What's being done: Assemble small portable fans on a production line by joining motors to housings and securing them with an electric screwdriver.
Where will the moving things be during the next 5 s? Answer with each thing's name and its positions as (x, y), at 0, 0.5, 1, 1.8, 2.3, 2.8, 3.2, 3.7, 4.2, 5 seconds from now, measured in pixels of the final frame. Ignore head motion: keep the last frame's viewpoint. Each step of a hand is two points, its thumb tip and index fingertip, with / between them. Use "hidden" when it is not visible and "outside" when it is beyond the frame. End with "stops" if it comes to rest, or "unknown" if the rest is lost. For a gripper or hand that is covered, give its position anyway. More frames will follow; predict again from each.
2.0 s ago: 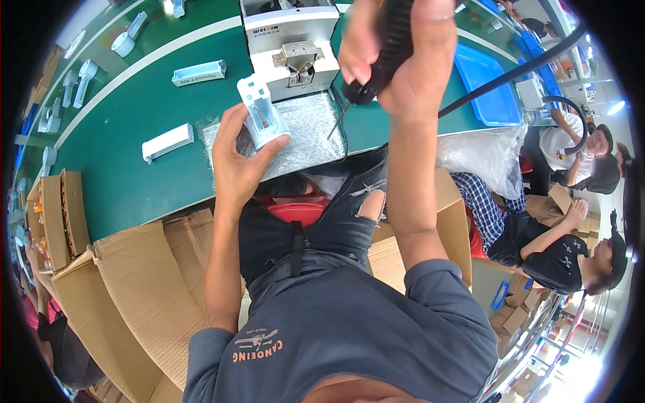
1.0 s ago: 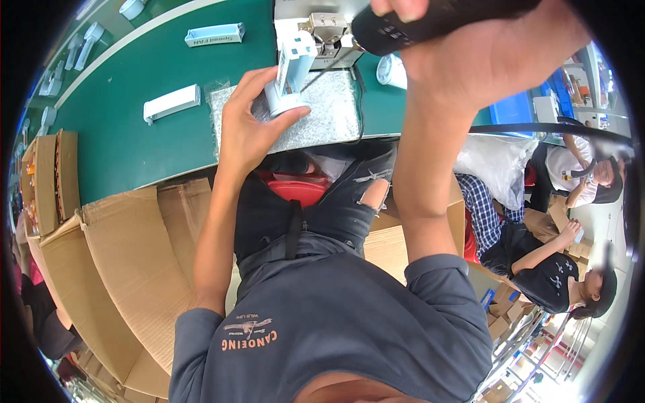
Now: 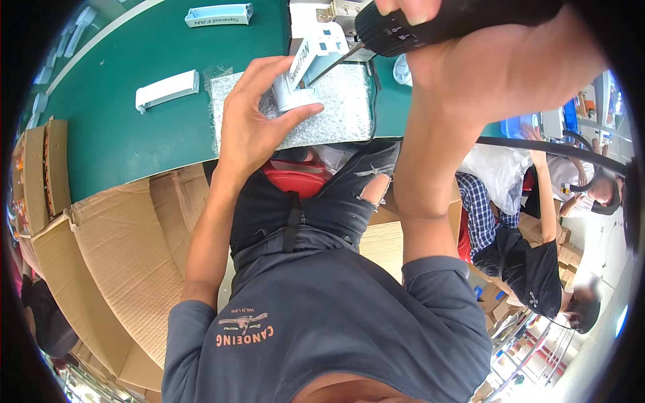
light blue fan assembly: (305, 73) (297, 64) (302, 64) (303, 59) (299, 61) (297, 63) (288, 65) (292, 63) (297, 58) (299, 59)
black electric screwdriver: (443, 18) (476, 12) outside (383, 4) (369, 8) (362, 1) outside outside (385, 7) (365, 14)
left hand: (316, 109)/(295, 62) (312, 106)/(292, 59) (314, 104)/(294, 59) (318, 103)/(295, 58) (314, 105)/(292, 61) (312, 106)/(292, 61) (310, 99)/(290, 60) stops

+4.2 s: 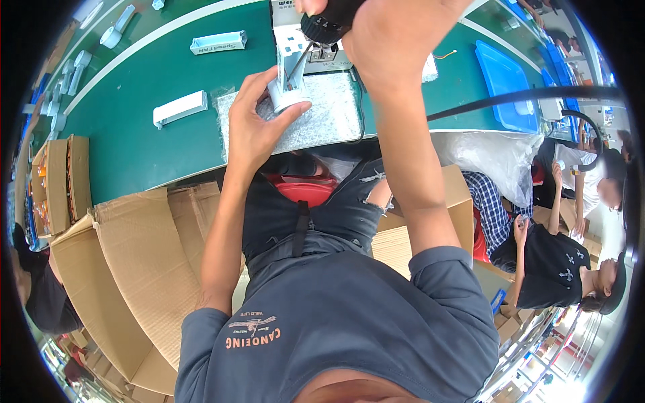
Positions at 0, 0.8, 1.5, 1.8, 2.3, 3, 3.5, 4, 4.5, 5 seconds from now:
light blue fan assembly: (289, 75) (291, 75) (289, 76) (292, 75) (292, 80) (259, 128) (64, 260) (139, 14) outside outside
black electric screwdriver: (333, 17) (317, 27) outside outside stops
left hand: (307, 106)/(281, 71) (309, 108)/(283, 72) (306, 106)/(283, 74) (305, 111)/(286, 75) (296, 113)/(283, 76) (287, 153)/(259, 109) (72, 277)/(59, 250) (140, 18)/(138, 20) outside (218, 45)/(228, 18)

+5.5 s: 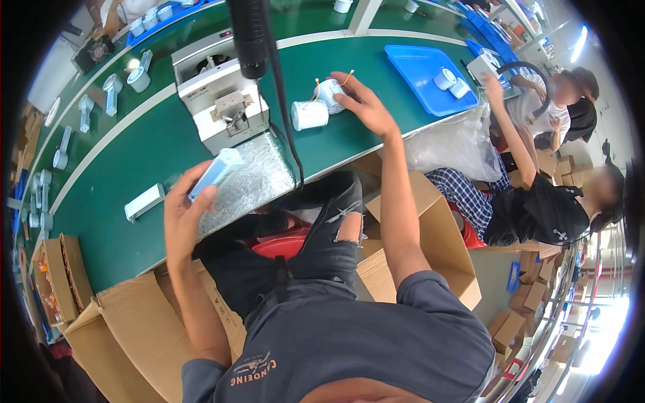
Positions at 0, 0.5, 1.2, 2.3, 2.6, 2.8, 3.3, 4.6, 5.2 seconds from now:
light blue fan handle housing: (215, 174) (196, 179) (188, 183) (209, 159) (215, 152) (215, 143) (230, 137) (241, 143) (250, 142)
round fan motor with wires: (331, 95) (303, 210) (266, 195) (238, 174) (240, 171) (243, 170) (234, 164) (242, 168) (244, 168)
left hand: (210, 185)/(207, 159) (182, 172)/(187, 159) (184, 176)/(187, 170) (222, 150)/(204, 126) (225, 155)/(210, 128) (232, 165)/(224, 148) (246, 174)/(222, 144) (255, 178)/(232, 144) (258, 178)/(236, 143)
right hand: (334, 100)/(336, 74) (319, 219)/(288, 165) (248, 216)/(248, 178) (230, 171)/(230, 136) (220, 153)/(212, 109) (211, 157)/(205, 127) (223, 152)/(214, 115) (238, 160)/(221, 128) (249, 153)/(235, 124)

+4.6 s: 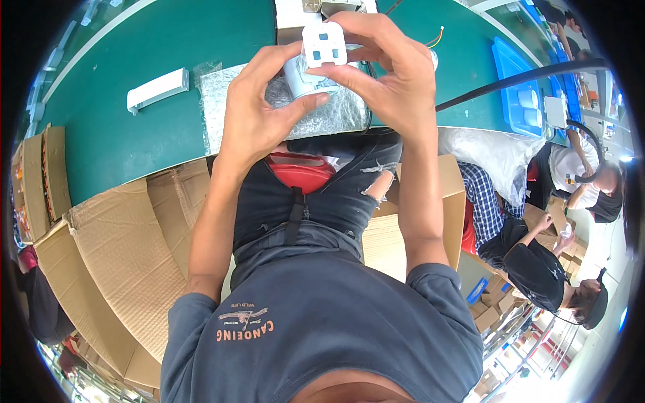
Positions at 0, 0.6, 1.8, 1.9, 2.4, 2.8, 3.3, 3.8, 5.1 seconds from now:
black electric screwdriver: hidden hidden hidden hidden outside (499, 39) outside outside outside
light blue fan handle housing: (322, 50) (334, 54) (314, 48) (315, 48) (318, 53) (294, 45) (285, 42) (289, 39) (302, 35)
round fan motor with wires: (305, 80) (308, 81) (298, 84) (301, 83) (307, 85) (289, 80) (283, 77) stops
left hand: (320, 99)/(308, 47) (323, 101)/(313, 48) (303, 98)/(300, 52) (303, 99)/(301, 52) (316, 105)/(301, 58) (296, 99)/(277, 48) (294, 98)/(273, 47) (294, 97)/(271, 48) (299, 95)/(278, 44)
right hand: (317, 70)/(318, 22) (333, 68)/(336, 25) (306, 97)/(316, 82) (307, 101)/(318, 90) outside unknown

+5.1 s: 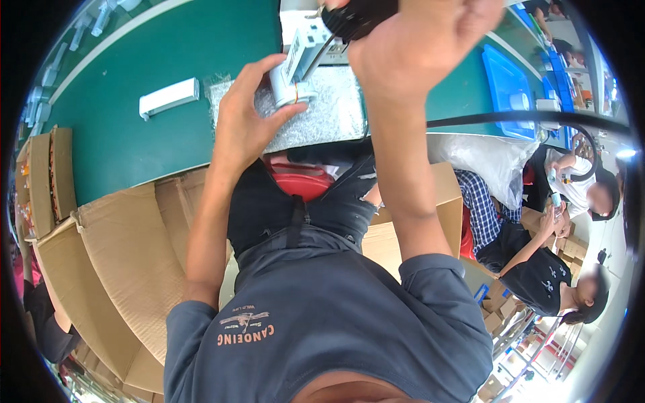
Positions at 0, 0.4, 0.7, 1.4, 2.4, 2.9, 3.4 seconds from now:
black electric screwdriver: (361, 15) outside outside (375, 36) (390, 37) (389, 38) (360, 6)
light blue fan handle housing: (305, 50) (292, 59) (295, 59) (305, 55) (307, 54) (309, 55) (303, 63)

